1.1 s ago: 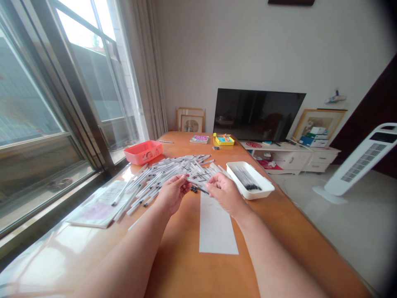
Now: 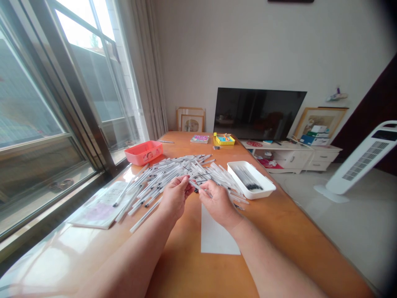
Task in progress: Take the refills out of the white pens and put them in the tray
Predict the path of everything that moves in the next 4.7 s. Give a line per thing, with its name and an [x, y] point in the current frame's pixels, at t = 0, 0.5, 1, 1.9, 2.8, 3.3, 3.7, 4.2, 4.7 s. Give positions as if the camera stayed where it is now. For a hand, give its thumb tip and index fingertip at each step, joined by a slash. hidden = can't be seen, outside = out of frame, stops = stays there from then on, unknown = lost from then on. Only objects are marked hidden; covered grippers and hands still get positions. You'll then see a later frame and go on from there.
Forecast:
white pen with black tip: [193, 185] [195, 183] [203, 189] [250, 173] hidden hidden hidden hidden hidden
left hand: [191, 176]/[189, 177] [187, 178]/[188, 173] [185, 177]/[183, 172] [186, 176]/[184, 175] [183, 176]/[181, 175] [180, 176]/[178, 174] [180, 178]/[180, 174] [183, 185]/[185, 184] [182, 183]/[183, 183]
right hand: [202, 192]/[199, 191] [202, 189]/[200, 187] [212, 185]/[211, 188] [258, 176]/[256, 175] [244, 170]/[242, 170] [224, 191]/[223, 192] [222, 190]/[222, 192] [215, 193]/[215, 195] unknown

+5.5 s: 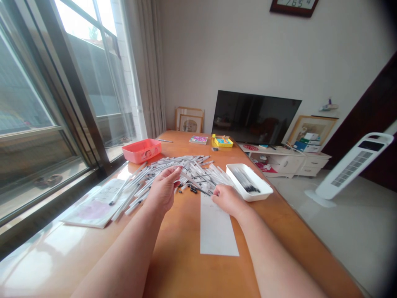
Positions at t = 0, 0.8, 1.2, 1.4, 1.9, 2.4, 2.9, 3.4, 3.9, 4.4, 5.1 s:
white pen barrel: [176, 176] [188, 198] [192, 200] [195, 195] [204, 193] [201, 191] [188, 192] [182, 192] [184, 187] [200, 187] [204, 190]
thin black pen refill: [202, 190] [204, 191] [213, 199] [220, 181] [217, 180] hidden hidden hidden hidden hidden hidden
left hand: [182, 169]/[181, 169] [194, 179]/[195, 179] [202, 183]/[205, 183] [208, 188]/[211, 190] [212, 193]/[214, 198] [207, 189]/[211, 190] [193, 176]/[198, 174] [191, 174]/[193, 172] [192, 176]/[193, 176] [201, 184]/[202, 189] [204, 191]/[207, 194]
right hand: [214, 198]/[216, 198] [213, 198]/[214, 199] [211, 193]/[212, 194] [223, 176]/[225, 177] [219, 179]/[220, 180] [221, 179]/[217, 177] [213, 186]/[210, 186] [202, 195]/[197, 193] [199, 199]/[196, 199] [211, 186]/[212, 183] [210, 188]/[209, 186]

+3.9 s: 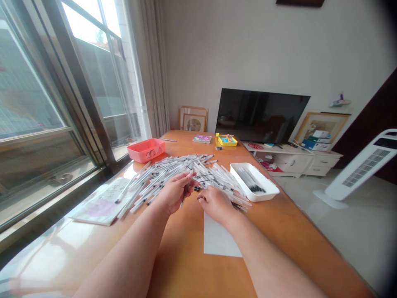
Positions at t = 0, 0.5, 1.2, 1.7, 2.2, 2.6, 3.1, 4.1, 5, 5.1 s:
white pen barrel: [187, 186] [203, 186] [207, 189] [208, 191] [209, 192] [212, 193] [210, 194] [213, 193] stops
left hand: [195, 175]/[197, 175] [205, 184]/[206, 189] [207, 190]/[210, 194] [208, 192]/[210, 195] [211, 194]/[211, 197] [213, 196]/[212, 200] [214, 196]/[211, 201] [213, 193]/[213, 199] [211, 194]/[210, 203] [211, 195]/[210, 202]
right hand: [202, 198]/[200, 199] [215, 185]/[216, 183] [214, 187]/[213, 185] [213, 189]/[211, 186] [213, 188]/[215, 194] [214, 184]/[217, 197] [212, 186]/[220, 198] [217, 180]/[220, 195] stops

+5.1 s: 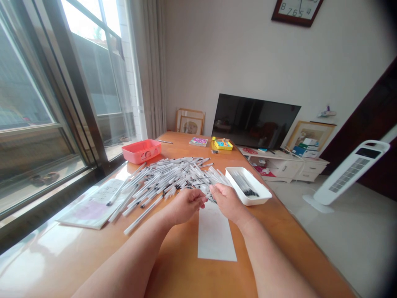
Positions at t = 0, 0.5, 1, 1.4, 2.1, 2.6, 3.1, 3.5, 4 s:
white pen barrel: [209, 197] [210, 192] [209, 194] [208, 193] [229, 181] [231, 178] [231, 179] [231, 178] [227, 180]
left hand: [207, 199]/[205, 206] [208, 197]/[204, 201] [209, 198]/[205, 204] [208, 193]/[205, 198] [177, 188]/[180, 186] [184, 190]/[183, 192] [187, 188]/[187, 189] [197, 185]/[195, 185] [195, 184]/[195, 185]
right hand: [212, 186]/[218, 198] [215, 182]/[217, 197] [213, 187]/[216, 199] [211, 185]/[214, 198] [227, 177]/[226, 189] [231, 176]/[228, 187] [231, 176]/[229, 188] [233, 175]/[230, 186] [228, 177]/[226, 187]

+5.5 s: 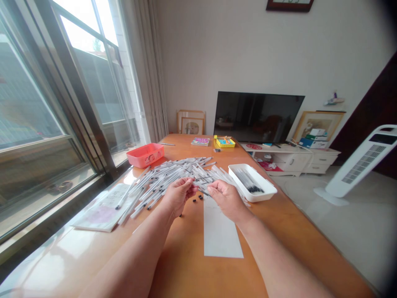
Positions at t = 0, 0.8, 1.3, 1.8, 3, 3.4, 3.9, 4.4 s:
white pen barrel: [202, 187] [207, 193] [246, 173] hidden hidden hidden hidden hidden
left hand: [194, 179]/[194, 180] [193, 179]/[192, 177] [183, 174]/[181, 174] [182, 174]/[181, 174] [178, 172]/[178, 173] [176, 171]/[175, 171] [169, 171]/[170, 172] [186, 187]/[191, 185]
right hand: [210, 188]/[209, 192] [215, 185]/[214, 190] [252, 177]/[249, 175] [246, 180]/[243, 180] unknown

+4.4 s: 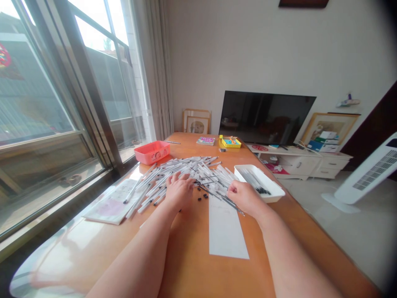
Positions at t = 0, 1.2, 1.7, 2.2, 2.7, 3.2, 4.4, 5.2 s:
white pen barrel: hidden hidden [184, 171] [185, 174] [199, 188] [209, 190] [211, 189] [195, 183]
thin black pen refill: [226, 194] [229, 187] [241, 191] [234, 192] [230, 191] [234, 179] [217, 186] hidden
left hand: [192, 185]/[196, 183] [189, 186]/[194, 183] [194, 171]/[190, 169] [188, 169]/[185, 169] [201, 175]/[196, 181] [217, 190]/[220, 189] [217, 190]/[217, 194] [201, 177]/[203, 180]
right hand: [231, 194]/[232, 196] [233, 187]/[233, 189] [239, 179]/[238, 171] [235, 179]/[235, 172] [233, 180]/[235, 172] [245, 172]/[249, 169] [222, 183]/[218, 183] [213, 198]/[207, 197]

